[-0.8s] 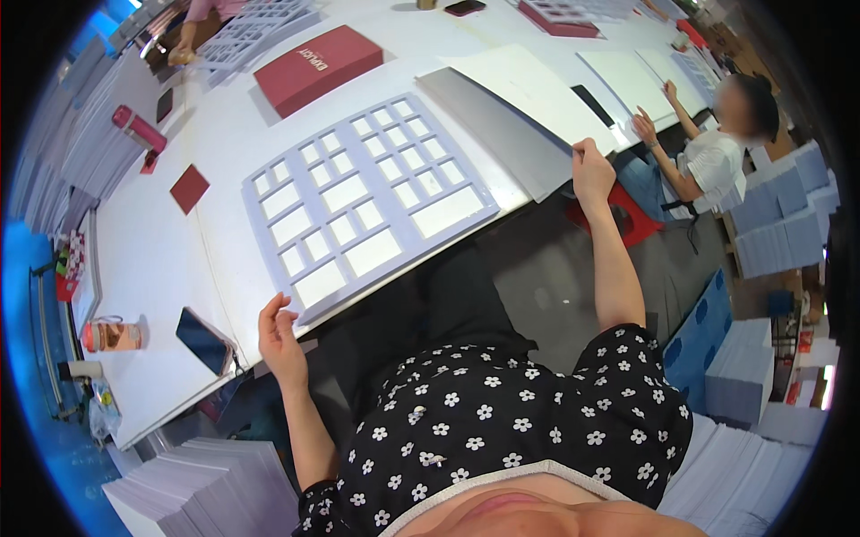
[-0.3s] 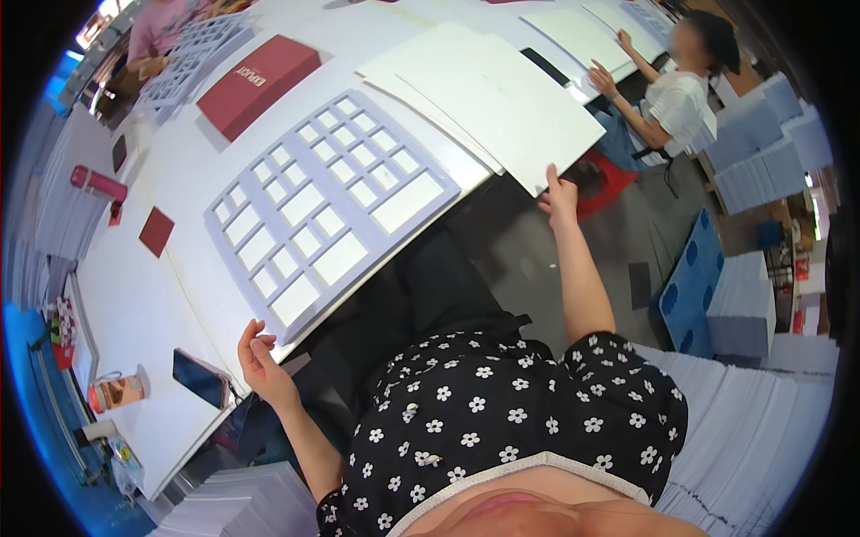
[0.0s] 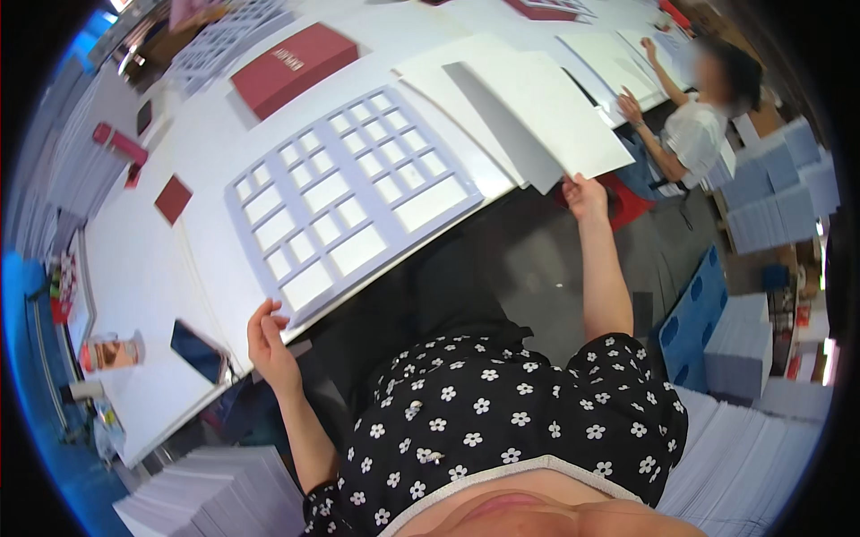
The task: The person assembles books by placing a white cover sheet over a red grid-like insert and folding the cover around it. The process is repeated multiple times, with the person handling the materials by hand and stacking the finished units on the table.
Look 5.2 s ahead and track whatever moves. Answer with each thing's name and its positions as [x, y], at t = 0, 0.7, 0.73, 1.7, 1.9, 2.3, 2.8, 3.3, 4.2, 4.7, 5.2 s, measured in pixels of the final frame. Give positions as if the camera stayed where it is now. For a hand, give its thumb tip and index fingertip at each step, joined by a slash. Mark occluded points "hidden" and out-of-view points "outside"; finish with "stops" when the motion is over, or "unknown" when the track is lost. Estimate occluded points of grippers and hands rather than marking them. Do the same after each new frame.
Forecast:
large white cover sheet: [517, 110] [315, 188] [314, 190] [322, 182] [324, 183] [323, 184] [326, 189] [322, 194] [338, 202] [336, 204] [337, 196]
left hand: [264, 316]/[270, 301] [243, 312]/[223, 286] [244, 311]/[222, 285] [260, 286]/[238, 266] [261, 284]/[239, 266] [261, 285]/[239, 266] [266, 283]/[243, 264] [266, 283]/[245, 266] [275, 288]/[255, 263] [279, 289]/[256, 270] [281, 286]/[258, 271]
right hand: [576, 170]/[575, 167] [456, 164]/[454, 163] [455, 161]/[454, 160] [464, 189]/[459, 172] [464, 188]/[460, 171] [465, 187]/[462, 171] [453, 243]/[448, 200] [451, 252]/[437, 212] [414, 281]/[390, 250] stops

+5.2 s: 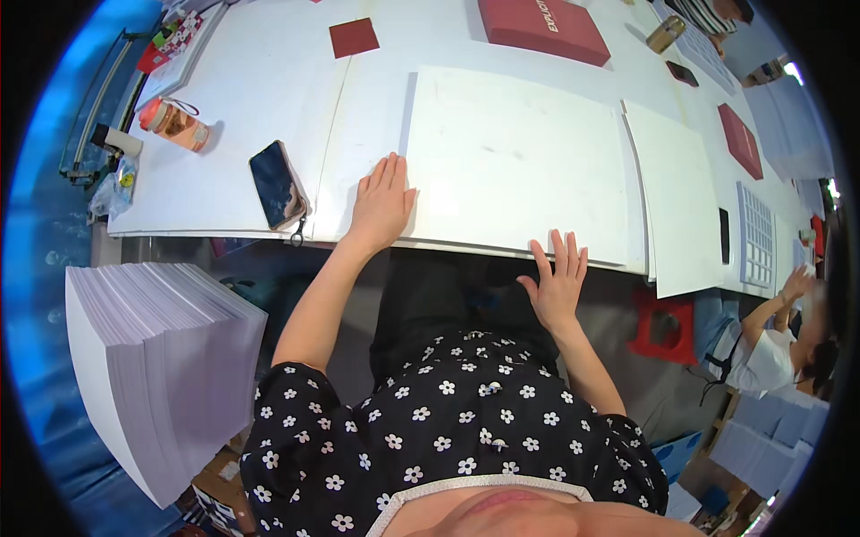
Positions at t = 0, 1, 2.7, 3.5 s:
large white cover sheet: [517, 161] [510, 183] [517, 163] [517, 163]
left hand: [411, 191]/[398, 160] [469, 102]/[460, 77] [203, 118]/[173, 102] [278, 117]/[274, 125]
right hand: [522, 278]/[534, 243] [478, 133]/[494, 98] [660, 238]/[657, 227] [565, 241]/[568, 227]

